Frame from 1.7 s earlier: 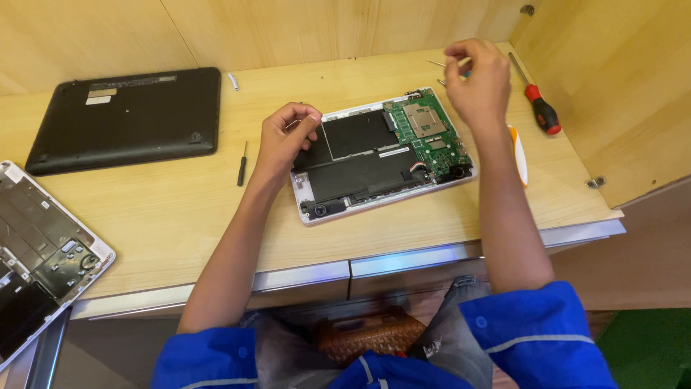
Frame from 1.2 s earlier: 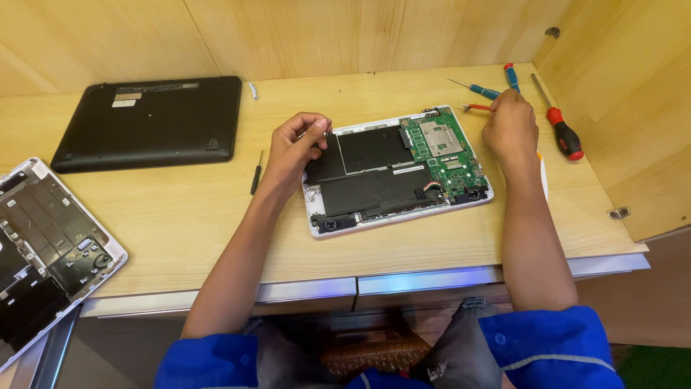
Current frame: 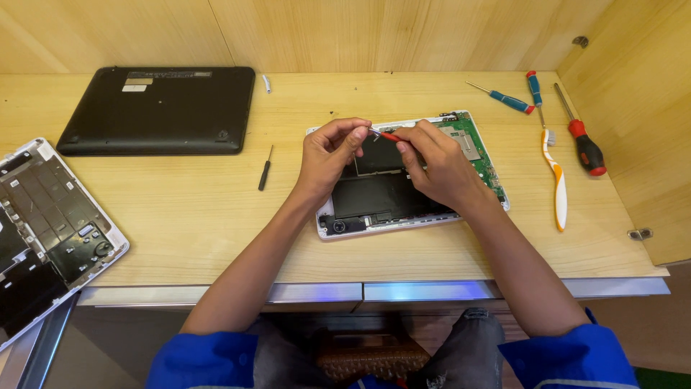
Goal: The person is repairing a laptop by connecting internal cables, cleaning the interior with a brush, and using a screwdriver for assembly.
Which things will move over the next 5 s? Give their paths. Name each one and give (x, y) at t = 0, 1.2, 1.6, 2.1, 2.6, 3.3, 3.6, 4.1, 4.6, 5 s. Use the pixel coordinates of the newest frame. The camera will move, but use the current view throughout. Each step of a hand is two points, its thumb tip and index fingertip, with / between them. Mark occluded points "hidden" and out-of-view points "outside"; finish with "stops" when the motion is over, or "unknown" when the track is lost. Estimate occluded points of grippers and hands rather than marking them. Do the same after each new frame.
slim red precision screwdriver: (394, 138) (401, 138) (400, 139) (399, 140) (404, 141) (410, 136) (452, 111) (419, 140) stops
left hand: (363, 129)/(367, 123) (367, 133)/(366, 127) (368, 136)/(370, 131) (363, 134)/(369, 132) (367, 132)/(371, 131) (372, 132)/(370, 121) (366, 129)/(366, 124) (372, 140)/(374, 135) stops
right hand: (398, 143)/(392, 137) (403, 140)/(397, 135) (403, 142)/(395, 136) (401, 143)/(393, 138) (402, 142)/(393, 136) (407, 139)/(411, 128) (456, 108)/(456, 103) (413, 140)/(416, 134) stops

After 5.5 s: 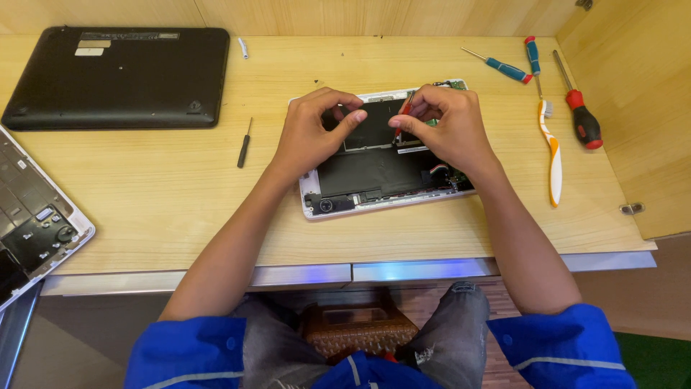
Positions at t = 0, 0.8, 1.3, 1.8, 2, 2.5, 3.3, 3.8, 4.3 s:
slim red precision screwdriver: (404, 112) (402, 119) (410, 111) (408, 116) (400, 123) (402, 116) (402, 115) (403, 116) (447, 71)
left hand: (362, 114)/(362, 106) (408, 104)/(417, 101) (418, 101)/(419, 91) (409, 110)/(420, 98) (408, 100)/(403, 84) (410, 105)/(406, 107) (405, 101)/(407, 102) (405, 101)/(408, 97) (230, 72)/(237, 75)
right hand: (392, 121)/(404, 114) (400, 119)/(395, 106) (400, 113)/(414, 115) (391, 117)/(396, 110) (393, 119)/(403, 112) (392, 121)/(410, 120) (396, 117)/(393, 117) (394, 117)/(399, 114) (440, 74)/(448, 72)

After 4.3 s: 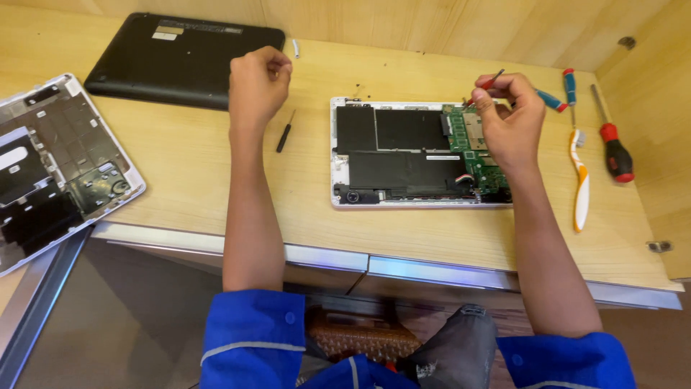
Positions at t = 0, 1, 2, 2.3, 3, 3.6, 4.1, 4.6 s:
slim red precision screwdriver: (484, 88) (465, 94) (449, 102) (449, 104) (442, 108) (392, 69) (385, 75) (383, 81)
left hand: (284, 67)/(290, 70) (283, 77)/(281, 87) (405, 87)/(408, 105) (404, 89)/(407, 106) (402, 95)/(402, 111) (353, 109)/(345, 99) (342, 122)/(344, 109) (343, 126)/(343, 112)
right hand: (477, 90)/(485, 89) (459, 95)/(464, 93) (446, 106)/(451, 97) (447, 107)/(452, 99) (438, 111)/(442, 103) (390, 66)/(390, 71) (384, 72)/(378, 71) (381, 80)/(377, 80)

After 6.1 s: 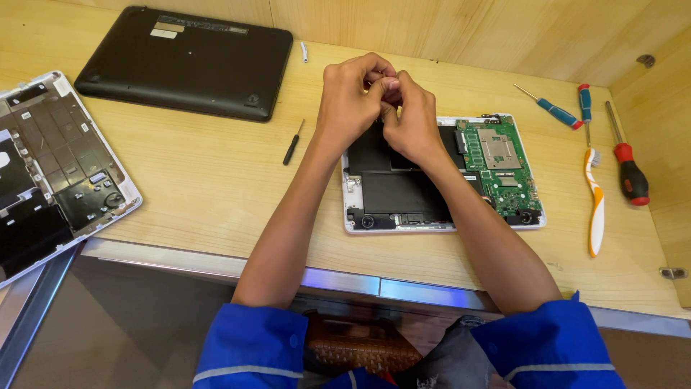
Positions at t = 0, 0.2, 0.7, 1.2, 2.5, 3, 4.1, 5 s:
slim red precision screwdriver: (389, 99) (389, 101) (442, 64) (443, 67) (437, 69) (436, 73) (547, 198) (528, 203)
left hand: (389, 80)/(394, 80) (387, 82)/(398, 80) (357, 86)/(361, 80) (373, 104)/(378, 107) (394, 63)/(392, 66) (392, 65)/(394, 74) (425, 98)/(421, 106) (442, 106)/(438, 106)
right hand: (391, 106)/(391, 97) (393, 107)/(390, 96) (430, 64)/(438, 70) (431, 66)/(438, 72) (430, 67)/(434, 64) (420, 69)/(428, 69) (531, 197)/(532, 197) (507, 204)/(518, 208)

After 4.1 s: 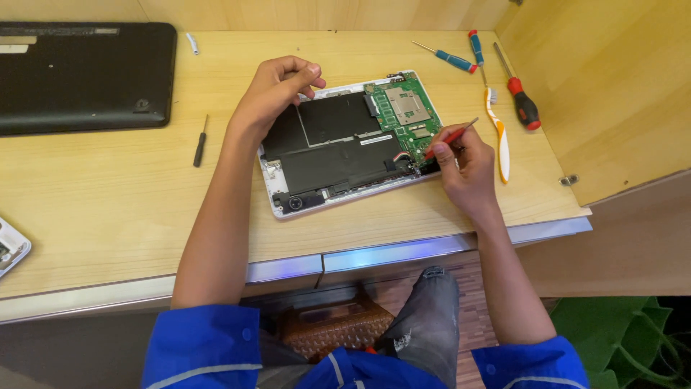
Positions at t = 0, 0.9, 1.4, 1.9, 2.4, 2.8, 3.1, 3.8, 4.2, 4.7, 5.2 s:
slim red precision screwdriver: (449, 139) (436, 148) (431, 148) (435, 146) (440, 150) (438, 150) (450, 136) (451, 129) (451, 130) (365, 35) (340, 36)
left hand: (319, 68)/(319, 77) (335, 73)/(333, 73) (445, 140)/(445, 135) (453, 160)/(448, 138) (444, 150)/(441, 145) (443, 146)/(445, 136) (265, 51)/(264, 49) (257, 80)/(273, 80) (245, 80)/(266, 82) (247, 33)/(241, 31) (283, 53)/(269, 44)
right hand: (436, 142)/(438, 142) (418, 154)/(429, 155) (419, 153)/(432, 145) (424, 152)/(426, 157) (422, 157)/(422, 155) (423, 149)/(422, 150) (441, 136)/(439, 133) (448, 126)/(446, 127) (445, 129)/(444, 128) (360, 34)/(360, 28) (335, 36)/(337, 31)

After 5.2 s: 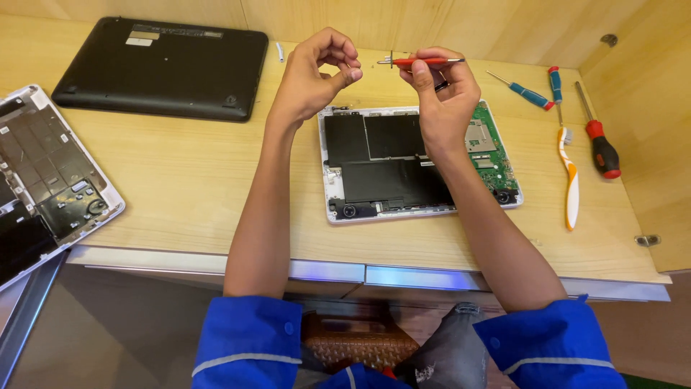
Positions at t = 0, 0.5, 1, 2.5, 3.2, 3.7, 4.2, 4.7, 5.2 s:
slim red precision screwdriver: (421, 62) (423, 64) (419, 68) (329, 130) (326, 129) stops
left hand: (362, 71)/(352, 62) (379, 71)/(367, 61) (378, 76)/(370, 67) (346, 89)/(335, 84) (336, 115)/(345, 111) (324, 118)/(320, 118) (333, 130)/(330, 112) (295, 119)/(340, 124) (325, 121)/(329, 118)
right hand: (416, 61)/(418, 56) (419, 62)/(420, 59) (410, 67)/(412, 65) (319, 143)/(336, 140) (320, 138)/(318, 122) (306, 145)/(333, 137) (312, 139)/(338, 138) (317, 143)/(320, 139) (317, 139)/(316, 132)

